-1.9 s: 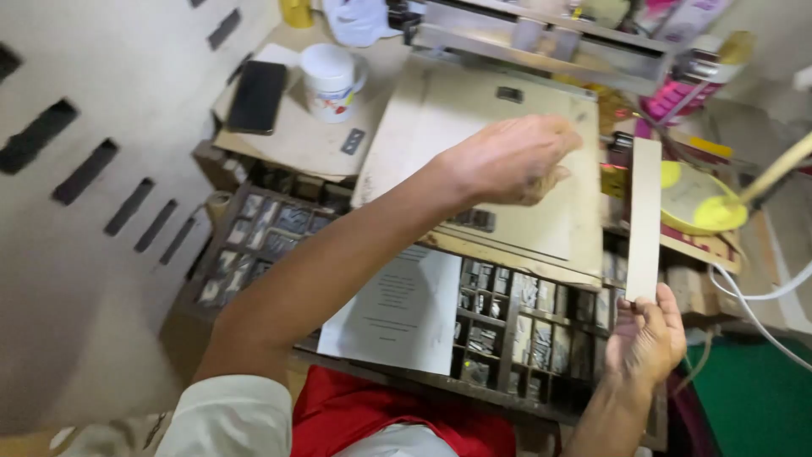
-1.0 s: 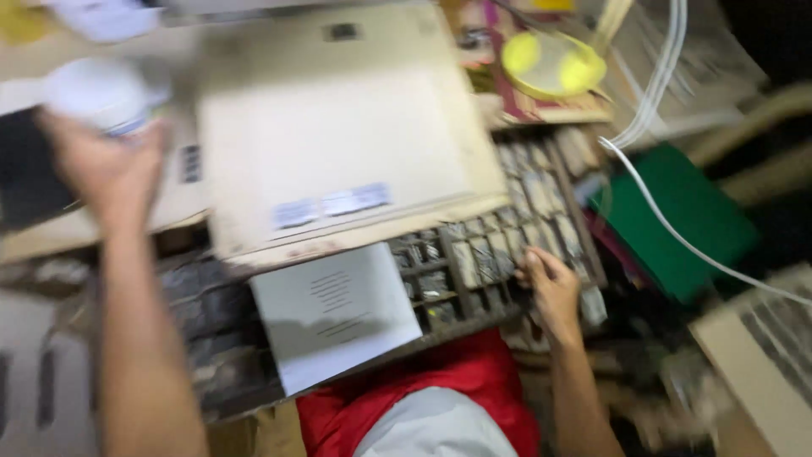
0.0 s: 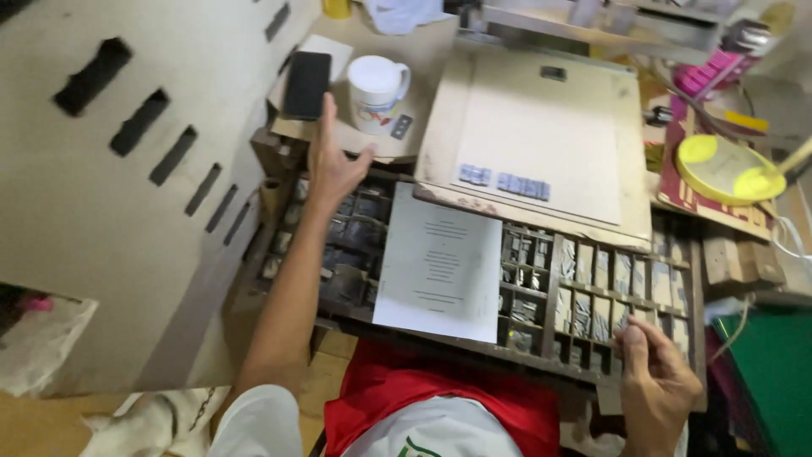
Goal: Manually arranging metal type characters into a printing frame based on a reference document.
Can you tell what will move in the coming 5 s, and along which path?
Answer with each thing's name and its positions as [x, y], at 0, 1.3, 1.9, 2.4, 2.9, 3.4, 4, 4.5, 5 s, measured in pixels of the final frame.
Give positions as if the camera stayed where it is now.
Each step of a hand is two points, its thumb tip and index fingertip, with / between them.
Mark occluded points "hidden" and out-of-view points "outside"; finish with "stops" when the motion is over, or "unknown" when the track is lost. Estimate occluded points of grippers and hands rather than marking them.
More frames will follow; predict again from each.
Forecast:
white printed mug: [374, 94] [374, 94] [374, 94] [391, 90] [391, 109] stops
metal type holder with handle: hidden hidden hidden hidden [446, 111] [426, 124] [401, 141] hidden hidden
left hand: [372, 148]/[326, 94] [428, 175]/[420, 141] [397, 146]/[398, 120] [409, 113]/[361, 64] [429, 154]/[435, 140] [430, 120]/[437, 117] [405, 174]/[386, 181] unknown
right hand: [634, 329]/[631, 318] [552, 333]/[549, 326] [673, 261]/[662, 248] [650, 216]/[642, 208] [688, 208]/[675, 202] [659, 213]/[656, 204] [662, 212]/[657, 201] [664, 215]/[656, 209] [666, 211]/[660, 198]

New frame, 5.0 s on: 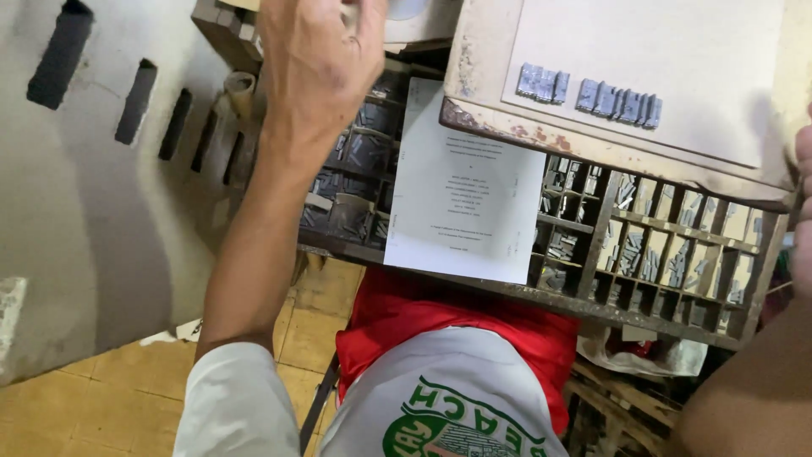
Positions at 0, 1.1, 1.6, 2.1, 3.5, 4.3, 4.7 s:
white printed mug: [403, 8] [403, 8] outside outside hidden hidden hidden
large pale board with one line of type: [647, 63] outside outside outside outside outside outside
left hand: outside [446, 40]/outside outside [359, 28]/outside [307, 18]/outside [365, 184]/[353, 167] [350, 181]/[347, 171]
right hand: [799, 139]/[789, 115] [795, 52]/[791, 2] [782, 49]/[780, 3] [781, 50]/[776, 2] [643, 8]/outside [725, 277]/[719, 265] [726, 275]/[722, 260]

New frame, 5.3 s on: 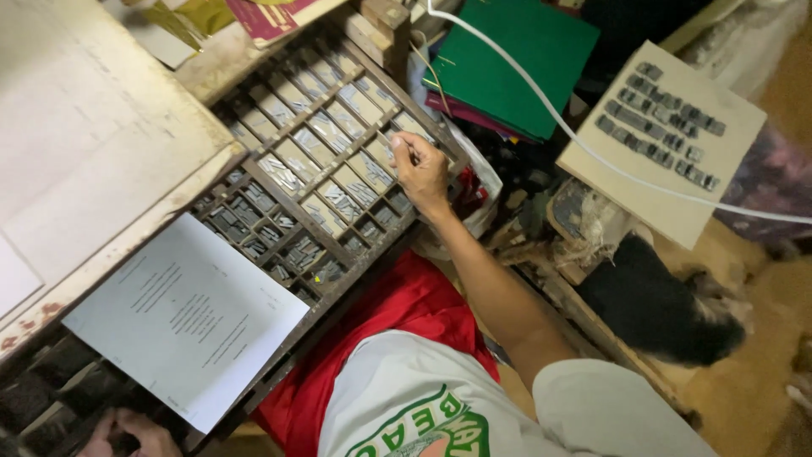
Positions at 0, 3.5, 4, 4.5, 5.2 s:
tan board with several rows of type: hidden outside outside outside [493, 130]
right hand: [397, 141]/[390, 136] outside outside [537, 22]/outside [553, 193]/[547, 145]

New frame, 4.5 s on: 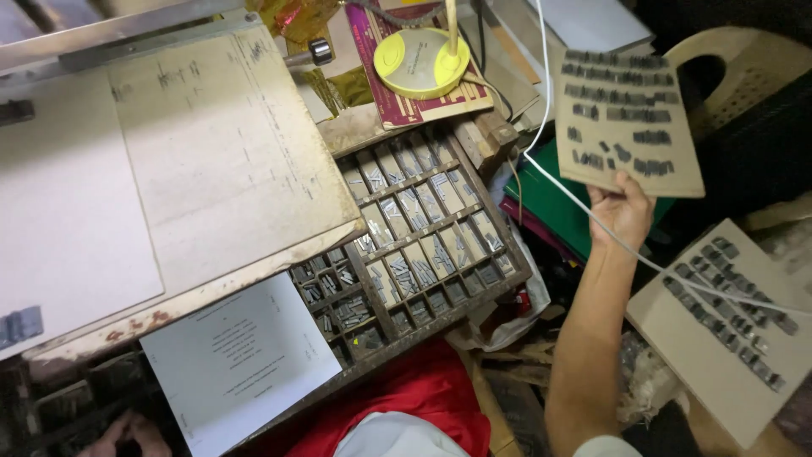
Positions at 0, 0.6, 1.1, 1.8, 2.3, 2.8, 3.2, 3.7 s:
tan board with several rows of type: [624, 123] [560, 280] [506, 302] [377, 357] [283, 211] [293, 197] [254, 218] [224, 175]
left hand: [137, 414]/[137, 410] [136, 425]/[133, 420] [142, 424]/[142, 417] [147, 418]/[142, 411] [164, 415]/[160, 405] [261, 382]/[205, 372] [266, 371]/[235, 356] [240, 323]/[199, 316]
right hand: [619, 175]/[646, 150] [605, 343]/[608, 292] unknown

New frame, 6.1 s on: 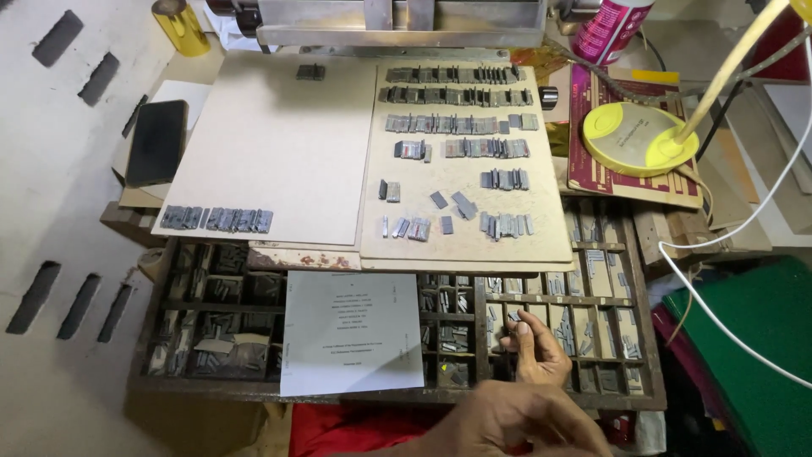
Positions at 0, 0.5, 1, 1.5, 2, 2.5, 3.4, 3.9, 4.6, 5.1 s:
small bunch of metal type pieces: hidden hidden hidden hidden hidden hidden [496, 224] [492, 226] [499, 330] [471, 362]
right hand: [523, 327]/[522, 311] [577, 307]/[571, 280] [565, 203]/[551, 155] [573, 233]/[561, 190] [545, 244]/[531, 208] [549, 244]/[535, 211] [506, 242]/[502, 175] [499, 240]/[492, 189] [518, 343]/[506, 291] [477, 368]/[475, 339]

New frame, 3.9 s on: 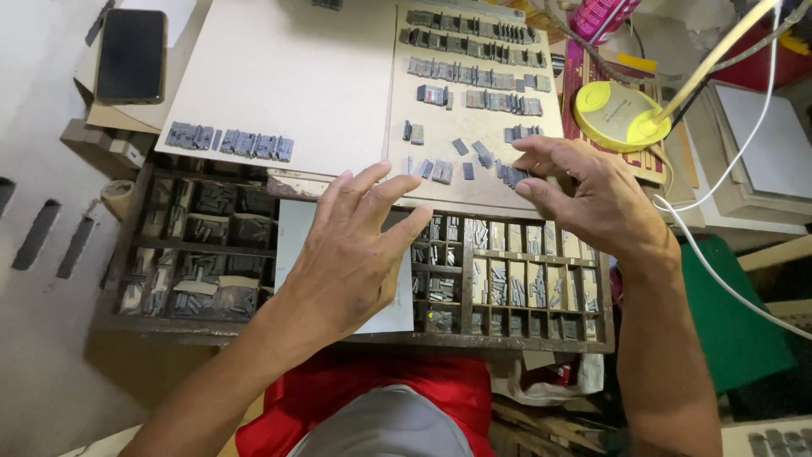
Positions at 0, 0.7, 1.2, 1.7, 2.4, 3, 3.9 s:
small bunch of metal type pieces: [516, 176] [532, 265] [471, 307] [453, 318] [446, 322] [444, 324] [442, 327]
left hand: [384, 243]/[422, 216] [495, 283]/[511, 267] [463, 309]/[468, 297] [449, 317]/[455, 307] [444, 322]/[452, 308] [438, 325]/[447, 313] [437, 327]/[446, 315]
right hand: [523, 189]/[518, 141] [547, 277]/[543, 229] [476, 313]/[469, 290] [464, 324]/[465, 312] [453, 328]/[457, 316] [448, 330]/[452, 317] [447, 331]/[450, 322]

